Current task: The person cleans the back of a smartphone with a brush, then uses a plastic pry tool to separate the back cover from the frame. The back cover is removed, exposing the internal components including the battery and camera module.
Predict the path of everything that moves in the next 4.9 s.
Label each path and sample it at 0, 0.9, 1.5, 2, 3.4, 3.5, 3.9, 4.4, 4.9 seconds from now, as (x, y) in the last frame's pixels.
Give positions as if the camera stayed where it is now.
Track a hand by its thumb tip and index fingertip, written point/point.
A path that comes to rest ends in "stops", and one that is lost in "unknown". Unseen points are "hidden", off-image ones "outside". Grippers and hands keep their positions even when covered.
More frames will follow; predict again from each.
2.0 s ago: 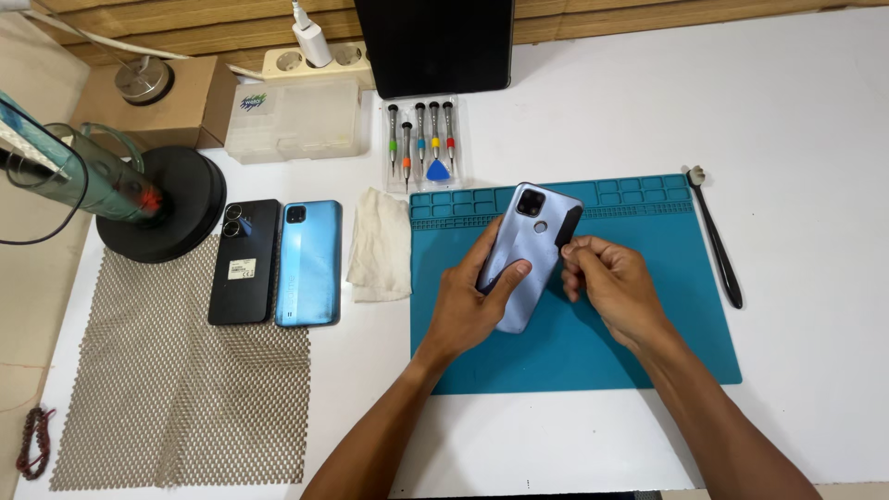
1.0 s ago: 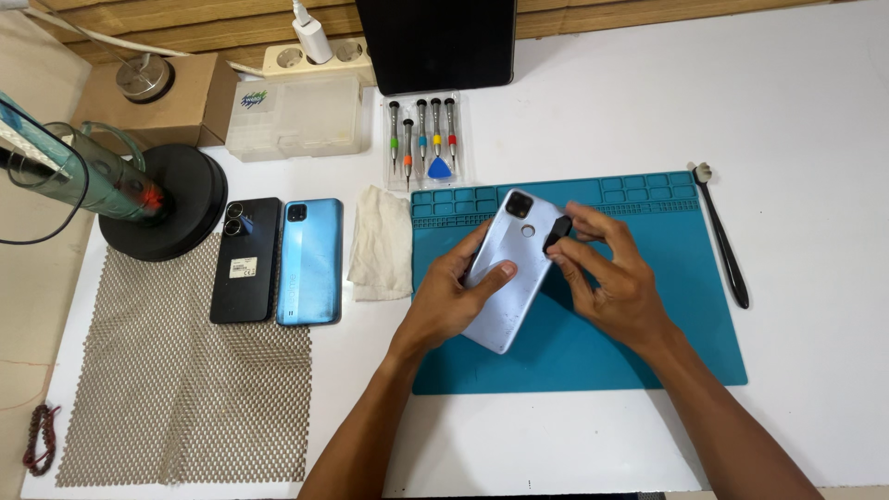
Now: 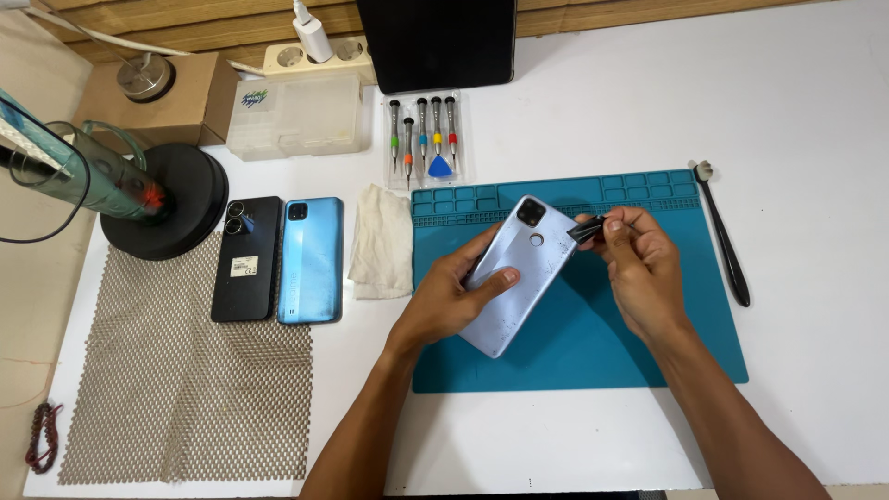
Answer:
small piece of black tape: (588, 229) (587, 230) (587, 230) (669, 186) (620, 188) stops
black brush with white bristles: (721, 233) (721, 233) (721, 233) (721, 233) (721, 233) (721, 233) (710, 225) (658, 233) (632, 229)
left hand: (519, 278)/(509, 223) (517, 279)/(509, 226) (515, 279)/(509, 231) (516, 287)/(511, 240) (513, 270)/(505, 220) (513, 271)/(504, 221) (515, 269)/(500, 219) (520, 263)/(505, 221) (509, 247)/(505, 234)
right hand: (610, 219)/(597, 225) (606, 222)/(591, 234) (607, 223)/(592, 234) (699, 178)/(687, 184) (642, 206)/(642, 180) (694, 209)/(705, 180) (703, 201)/(708, 181) (623, 219)/(624, 198) (596, 222)/(592, 190)

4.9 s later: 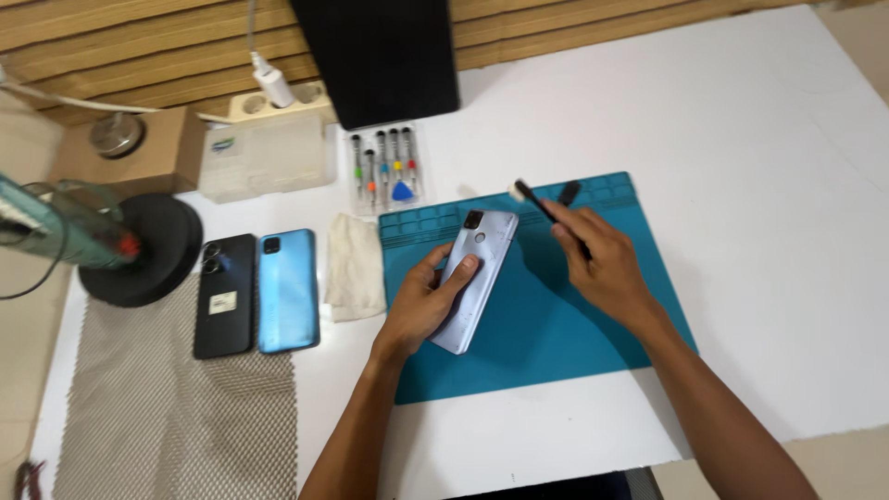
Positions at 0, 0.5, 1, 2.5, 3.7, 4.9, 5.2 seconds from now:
lavender-blue smartphone: (474, 281) (455, 281) (458, 283) (474, 273) (466, 274) (457, 260) (459, 259)
black brush with white bristles: (558, 225) (522, 253) (529, 253) (524, 263) (512, 271) (495, 290) (500, 287)
left hand: (475, 259)/(473, 248) (450, 258)/(465, 267) (452, 262)/(456, 258) (465, 266)/(467, 227) (423, 250)/(467, 230) (432, 256)/(462, 226) (435, 257)/(460, 224)
right hand: (553, 228)/(545, 199) (540, 254)/(529, 224) (553, 263)/(528, 233) (548, 274)/(515, 246) (534, 286)/(508, 254) (528, 296)/(490, 279) (527, 296)/(495, 274)

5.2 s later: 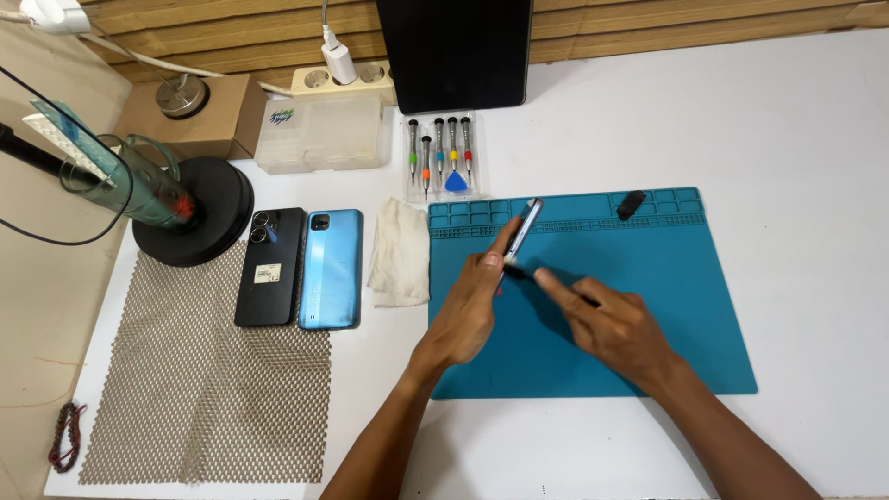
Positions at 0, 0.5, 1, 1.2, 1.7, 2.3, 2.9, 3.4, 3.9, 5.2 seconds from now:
lavender-blue smartphone: (508, 256) (494, 273) (480, 265) (485, 266) (492, 265) (474, 257) (441, 230) (426, 239) (487, 257) (531, 274)
black brush with white bristles: (563, 289) (569, 283) (557, 305) (565, 312) (544, 326) (575, 294) (564, 297) (543, 311) (548, 337) (595, 271)
left hand: (488, 251)/(512, 219) (501, 249)/(505, 262) (477, 233)/(488, 258) (477, 238)/(499, 264) (477, 246)/(494, 259) (459, 243)/(474, 247) (444, 236)/(425, 196) (384, 241)/(454, 219) (429, 241)/(507, 256) (497, 263)/(541, 238)
right hand: (570, 301)/(541, 275) (563, 295)/(549, 262) (561, 318)/(535, 293) (563, 316)/(540, 301) (560, 332)/(525, 320) (573, 304)/(556, 277) (565, 313)/(543, 281) (548, 324)/(525, 293) (544, 343)/(517, 334) (591, 278)/(579, 254)

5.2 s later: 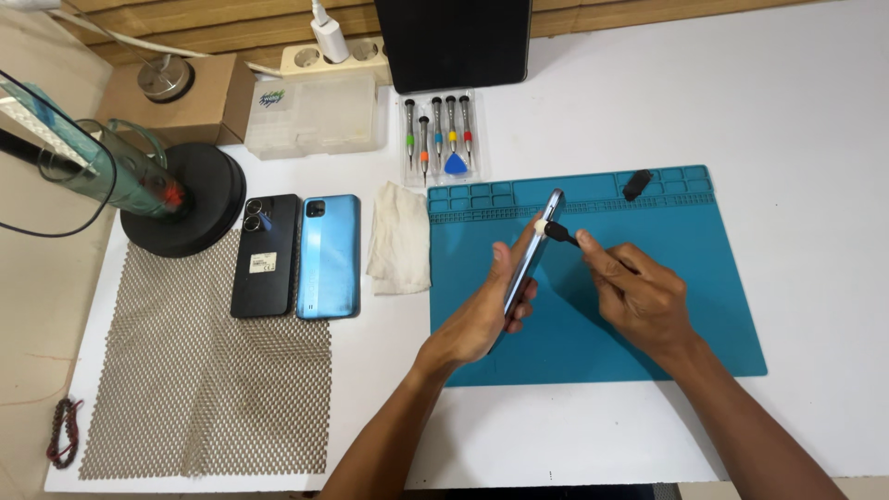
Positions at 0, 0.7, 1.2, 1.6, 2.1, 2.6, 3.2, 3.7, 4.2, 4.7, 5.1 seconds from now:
lavender-blue smartphone: (531, 257) (518, 244) (516, 236) (514, 234) (526, 237) (516, 232) (527, 238) (543, 245) (552, 251) (537, 247) (534, 242)
black brush with white bristles: (596, 253) (579, 270) (585, 267) (573, 270) (594, 249) (598, 250) (606, 245) (613, 237) (619, 236) (617, 240) (601, 243)
left hand: (495, 247)/(540, 219) (534, 287)/(513, 207) (517, 284)/(476, 201) (515, 281)/(471, 208) (513, 285)/(485, 212) (503, 283)/(477, 207) (511, 287)/(488, 215) (521, 294)/(506, 218) (531, 305)/(517, 225) (518, 300)/(501, 221) (518, 295)/(495, 215)
right hand: (592, 260)/(580, 235) (579, 280)/(558, 256) (589, 277)/(562, 254) (584, 285)/(551, 257) (603, 269)/(579, 235) (603, 269)/(581, 235) (602, 254)/(613, 248) (611, 246)/(620, 237) (618, 242)/(629, 233) (614, 246)/(625, 242) (601, 253)/(610, 244)

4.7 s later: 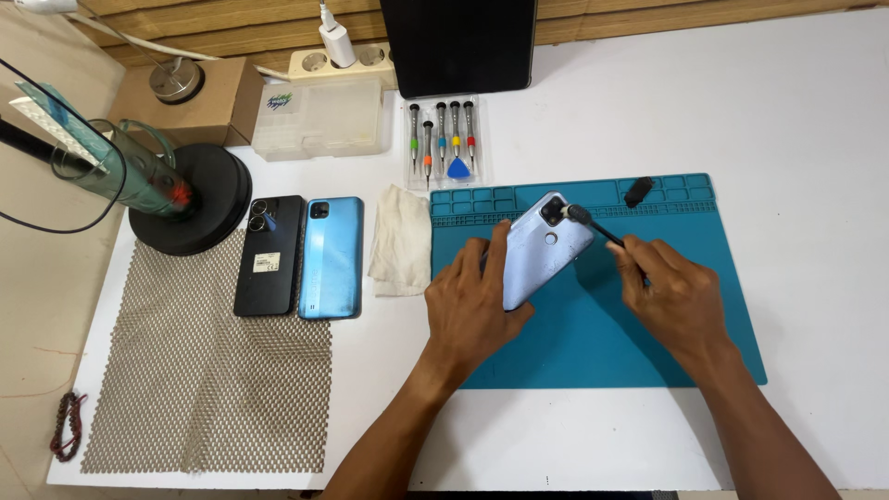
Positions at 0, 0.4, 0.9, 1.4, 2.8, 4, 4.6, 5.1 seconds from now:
lavender-blue smartphone: (539, 250) (535, 245) (502, 248) (520, 266) (512, 239) (563, 277) stops
black brush with white bristles: (618, 244) (602, 248) (692, 224) (673, 231) stops
blue triangular pry pick: (457, 168) (457, 168) (457, 168) (457, 168) (448, 173) (506, 232) stops
left hand: (519, 302)/(503, 224) (519, 298)/(497, 218) (504, 265)/(510, 232) (515, 267)/(512, 248) (448, 170)/(439, 170) (501, 225)/(507, 220) (504, 228)/(504, 225) (504, 232)/(502, 229)
right hand: (615, 250)/(626, 247) (602, 257)/(611, 249) (686, 225)/(699, 205) (584, 249)/(584, 227) (511, 234)/(519, 212) (557, 261)/(542, 247) (556, 270)/(552, 251) (550, 275)/(559, 254)

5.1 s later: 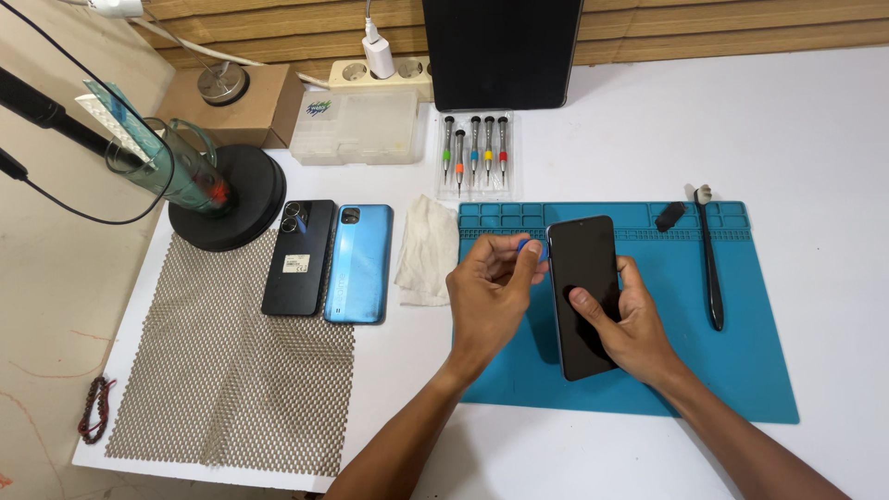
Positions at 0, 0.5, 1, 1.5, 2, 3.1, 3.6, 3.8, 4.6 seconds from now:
blue triangular pry pick: (535, 250) (535, 253) (541, 255) (539, 256) (535, 254) (511, 266) (521, 263) hidden hidden
left hand: (534, 247)/(533, 244) (535, 248)/(535, 245) (538, 252)/(540, 245) (537, 252)/(535, 247) (536, 250)/(525, 245) (516, 267)/(509, 258) (521, 268)/(522, 254) (523, 267)/(525, 257) (553, 274)/(558, 255)
right hand: (576, 294)/(587, 273) (574, 297)/(582, 270) (583, 290)/(573, 268) (584, 292)/(581, 267) (580, 292)/(591, 271) (559, 293)/(588, 260) (555, 295)/(588, 259) (555, 296)/(586, 261) (562, 318)/(580, 255)

